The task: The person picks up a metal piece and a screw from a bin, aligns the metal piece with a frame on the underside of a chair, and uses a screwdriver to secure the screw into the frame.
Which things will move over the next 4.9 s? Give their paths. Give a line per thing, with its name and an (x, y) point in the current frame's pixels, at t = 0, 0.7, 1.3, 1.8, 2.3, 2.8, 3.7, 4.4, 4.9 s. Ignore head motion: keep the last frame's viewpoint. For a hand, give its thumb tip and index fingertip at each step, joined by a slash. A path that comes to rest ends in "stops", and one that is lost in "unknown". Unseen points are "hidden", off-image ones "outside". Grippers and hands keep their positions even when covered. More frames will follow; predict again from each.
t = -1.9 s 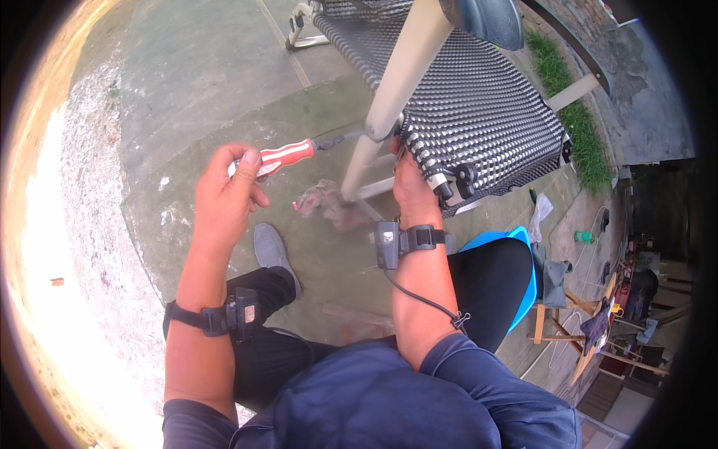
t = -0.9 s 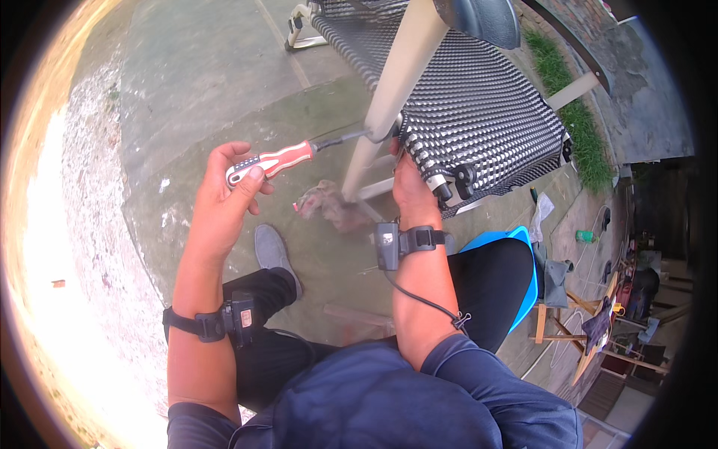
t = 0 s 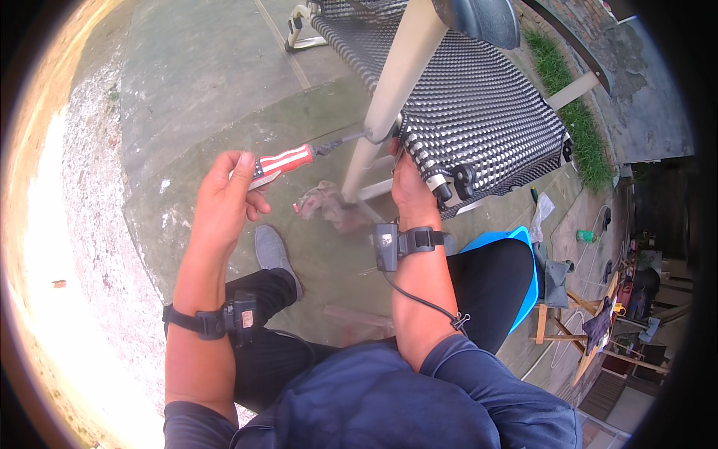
screwdriver with stars-and-stripes handle: (293, 158) (293, 154) (295, 154) (297, 157) (293, 159) (293, 157) (295, 159) (289, 147) (275, 142)
left hand: (259, 161)/(259, 161) (254, 161)/(253, 152) (257, 162)/(256, 156) (261, 165)/(260, 162) (256, 158)/(261, 156) (250, 158)/(252, 147) (261, 161)/(260, 161) (257, 160)/(251, 146) (245, 155)/(240, 145)
right hand: (412, 129)/(406, 124) (414, 127)/(410, 120) (415, 128)/(410, 121) (410, 137)/(408, 132) (410, 139)/(409, 134) (413, 129)/(409, 121) (406, 139)/(407, 133) (407, 142)/(398, 151) (401, 136)/(396, 140)

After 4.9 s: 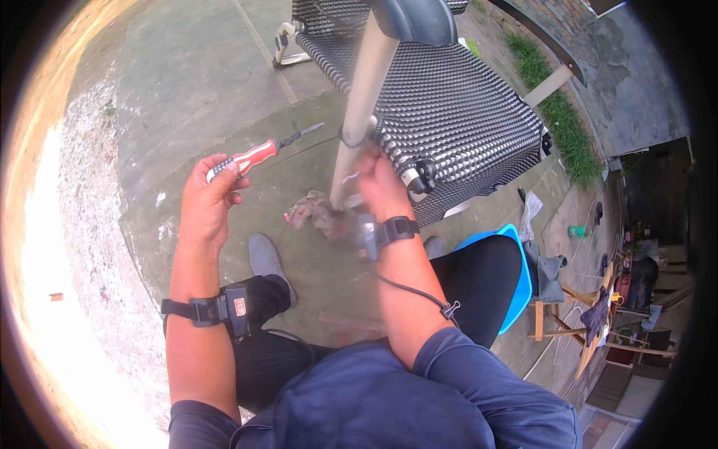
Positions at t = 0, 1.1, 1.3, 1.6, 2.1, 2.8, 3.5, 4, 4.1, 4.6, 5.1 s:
screwdriver with stars-and-stripes handle: (260, 152) (253, 153) (253, 151) (253, 152) (256, 152) (258, 153) (257, 153) (256, 153) (257, 153) (274, 153) (286, 159)
small thin metal wrench: (352, 176) (357, 177) (359, 176) (367, 174) (375, 174) (377, 172) (379, 169) (382, 163) (382, 163) stops
left hand: (233, 164)/(229, 156) (225, 164)/(221, 159) (225, 164)/(220, 159) (226, 164)/(221, 158) (231, 163)/(224, 158) (234, 162)/(227, 158) (234, 162)/(226, 158) (232, 162)/(224, 158) (233, 162)/(226, 157) (243, 161)/(234, 149) (259, 167)/(248, 156)
right hand: (378, 142)/(373, 146) (386, 136)/(381, 143) (393, 138)/(384, 143) (387, 139)/(375, 144) (385, 145)/(380, 143) (381, 136)/(386, 126) (389, 139)/(386, 133) (384, 150)/(387, 140) (389, 147)/(389, 138) (392, 139)/(388, 135) (401, 139)/(398, 133)

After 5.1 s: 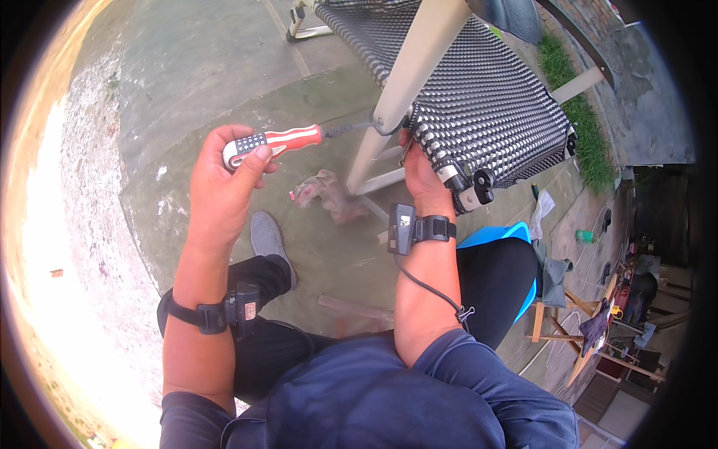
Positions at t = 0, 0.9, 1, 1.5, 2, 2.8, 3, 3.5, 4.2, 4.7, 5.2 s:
screwdriver with stars-and-stripes handle: (297, 137) (308, 149) (300, 152) (303, 148) (303, 149) (304, 152) (303, 148) (301, 146) (304, 150) stops
left hand: (265, 145)/(254, 132) (274, 158)/(269, 158) (258, 157)/(261, 150) (268, 160)/(263, 139) (272, 167)/(260, 142) (275, 162)/(269, 150) (273, 167)/(261, 143) (267, 161)/(260, 139) (266, 154)/(266, 150) (268, 157)/(268, 151) (271, 161)/(265, 144)

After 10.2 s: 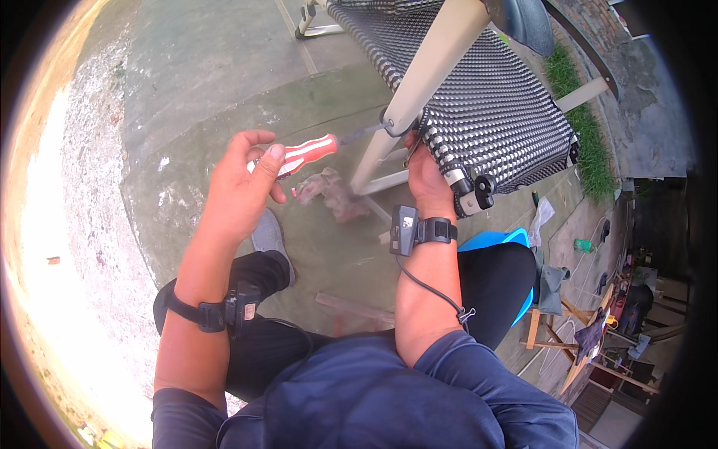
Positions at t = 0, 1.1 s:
left hand: (280, 146)/(275, 140) (277, 153)/(266, 127)

